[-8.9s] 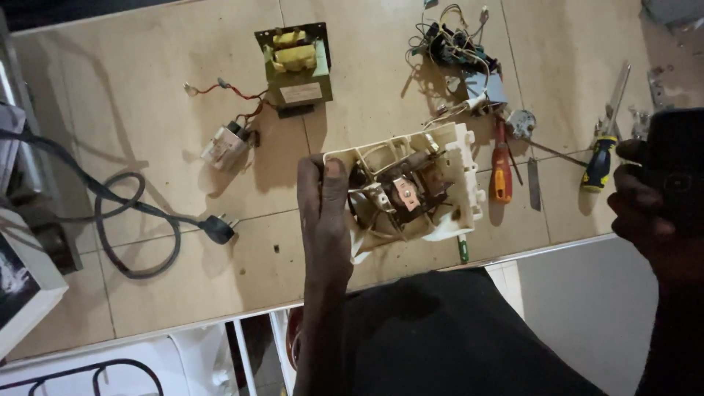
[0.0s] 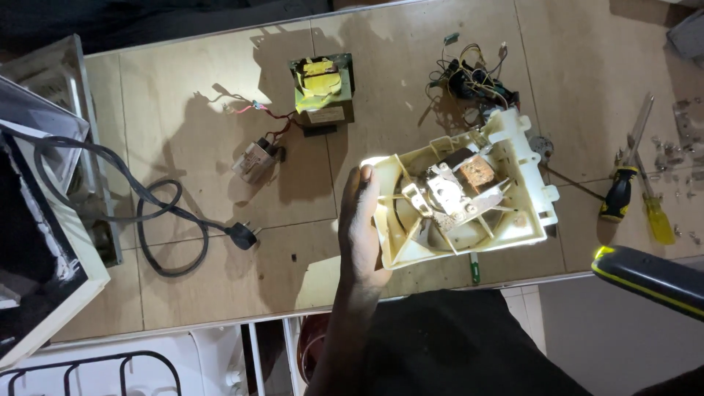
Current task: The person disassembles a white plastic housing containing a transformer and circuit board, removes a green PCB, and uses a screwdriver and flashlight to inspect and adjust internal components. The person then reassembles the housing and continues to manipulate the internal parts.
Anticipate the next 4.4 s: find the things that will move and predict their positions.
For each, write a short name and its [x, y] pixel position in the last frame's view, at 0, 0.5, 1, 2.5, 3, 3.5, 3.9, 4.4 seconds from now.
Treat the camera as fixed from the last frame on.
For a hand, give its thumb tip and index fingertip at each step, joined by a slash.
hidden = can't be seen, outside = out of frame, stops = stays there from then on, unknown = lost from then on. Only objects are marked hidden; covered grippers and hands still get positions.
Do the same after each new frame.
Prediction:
white plastic fan motor housing: [456, 196] [453, 201] [456, 207] [471, 200] [461, 198] [398, 221] [379, 229] [385, 229]
black and yellow-green phone with flashlight: hidden hidden [662, 295] hidden [635, 291] [689, 195] outside outside
left hand: [366, 170]/[375, 171] [365, 183]/[362, 173] [385, 188]/[388, 188] [435, 241]/[418, 188] [411, 223]/[404, 186] [345, 210]/[350, 201] [335, 207]/[333, 205] [339, 212]/[344, 221]

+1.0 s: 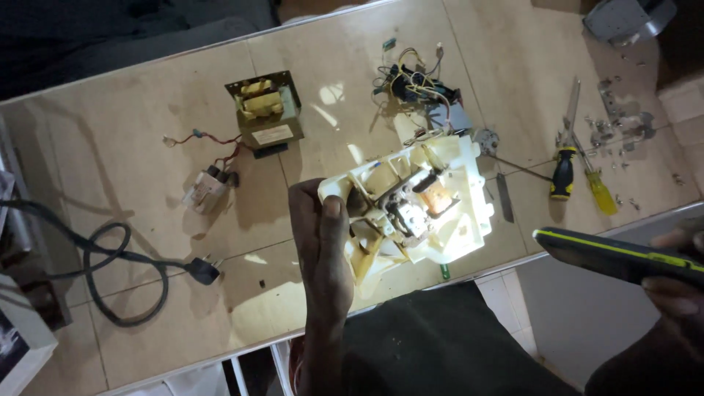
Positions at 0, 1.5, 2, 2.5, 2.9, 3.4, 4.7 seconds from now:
white plastic fan motor housing: [407, 211] [420, 201] [410, 202] [361, 229] [348, 237] [353, 237] [368, 213]
black and yellow-green phone with flashlight: [618, 257] hidden [581, 267] [618, 166] [670, 173] [659, 164] [654, 169]
green and white toothbrush: [444, 271] [444, 271] [444, 271] [444, 271] [444, 271] [444, 271] [389, 218]
left hand: [332, 203]/[339, 201] [388, 250]/[371, 195] [364, 234]/[354, 197] [305, 226]/[309, 217] [300, 223]/[298, 221] [302, 227]/[310, 236] [329, 208]/[328, 211]

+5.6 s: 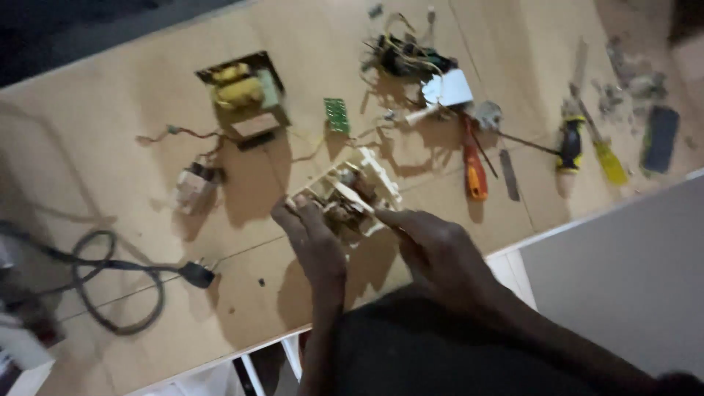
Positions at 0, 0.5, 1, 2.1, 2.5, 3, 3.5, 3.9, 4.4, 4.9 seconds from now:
white plastic fan motor housing: [345, 202] [346, 208] [330, 207] [336, 213] [341, 209] [351, 200] [351, 197] [352, 195] [390, 210] [400, 213]
green and white toothbrush: [372, 210] [392, 190] [348, 205] [340, 202] [357, 214] [383, 234] [394, 225] [418, 223] [449, 221] [449, 221]
left hand: [296, 197]/[294, 196] [292, 207]/[300, 206] [287, 200]/[293, 198] [291, 201]/[296, 194] [294, 200]/[299, 196] [297, 203]/[304, 204] [299, 202]/[308, 201] [303, 206]/[309, 205] [368, 231]/[347, 228] [403, 241]/[387, 186]
right hand: [399, 236]/[377, 214] [414, 204]/[397, 189] [363, 216]/[348, 204] [358, 202]/[341, 193] [371, 216]/[368, 212] [405, 249]/[392, 240] [415, 240]/[399, 227] [443, 247]/[427, 226] [464, 236]/[445, 210] [465, 244]/[446, 217]

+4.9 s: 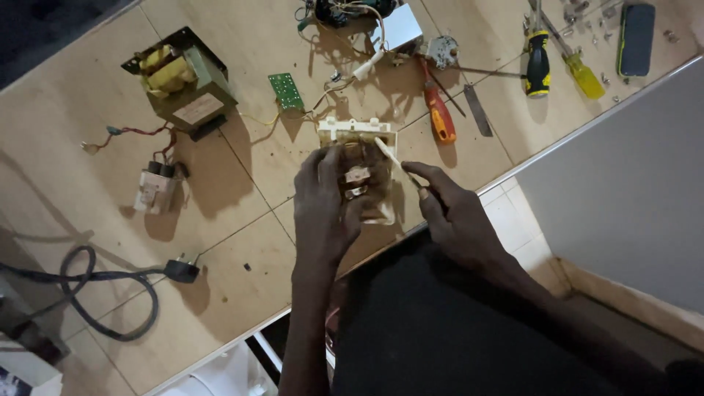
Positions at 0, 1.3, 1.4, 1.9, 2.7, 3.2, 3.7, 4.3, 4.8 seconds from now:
white plastic fan motor housing: [359, 173] [355, 146] [357, 145] [356, 140] [353, 135] [353, 135] [352, 141] [352, 143] [341, 137]
green and white toothbrush: [406, 171] [383, 146] [390, 145] [390, 144] [396, 149] [387, 157] [388, 144] [406, 134] [366, 157]
left hand: [369, 201]/[338, 147] [381, 175]/[338, 126] [378, 178]/[339, 127] [379, 175]/[335, 126] [383, 168]/[334, 121] [375, 174]/[331, 123] [376, 167]/[331, 123] [377, 172]/[315, 138] [372, 169]/[319, 145]
right hand: [427, 191]/[405, 168] [393, 171]/[378, 140] [397, 168]/[385, 143] [402, 169]/[389, 144] [408, 169]/[392, 148] [400, 178]/[382, 160] [405, 160]/[385, 147] [429, 146]/[406, 131] [383, 171]/[369, 162]

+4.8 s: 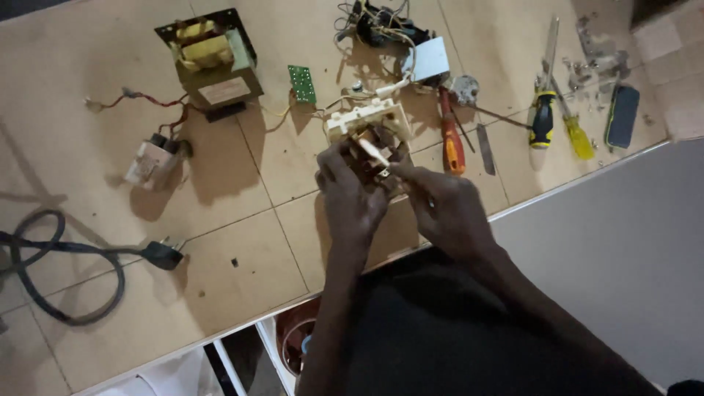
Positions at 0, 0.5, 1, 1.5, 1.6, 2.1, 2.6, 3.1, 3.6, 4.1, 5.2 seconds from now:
white plastic fan motor housing: [368, 145] [370, 151] [371, 147] [369, 146] [369, 147] [373, 145] [372, 151] [372, 152] [378, 153] [380, 153] [396, 151]
green and white toothbrush: [393, 168] [390, 149] [402, 151] [388, 174] [406, 176] [397, 151] [422, 133] [399, 153] [429, 167] [477, 184] [448, 196]
left hand: [391, 182]/[345, 149] [384, 181]/[345, 144] [386, 175]/[342, 145] [382, 183]/[344, 144] [381, 186]/[341, 149] [388, 178]/[341, 144] [389, 181]/[343, 148] [391, 181]/[348, 146] [404, 182]/[350, 152] [402, 184]/[347, 146] [412, 184]/[368, 129]
right hand: [407, 186]/[394, 174] [404, 166]/[388, 150] [416, 169]/[403, 152] [396, 185]/[389, 176] [424, 184]/[407, 171] [407, 175]/[393, 152] [429, 145]/[415, 134] [409, 166]/[398, 156] [432, 178]/[418, 165] [489, 199]/[470, 184] [494, 113]/[500, 100]

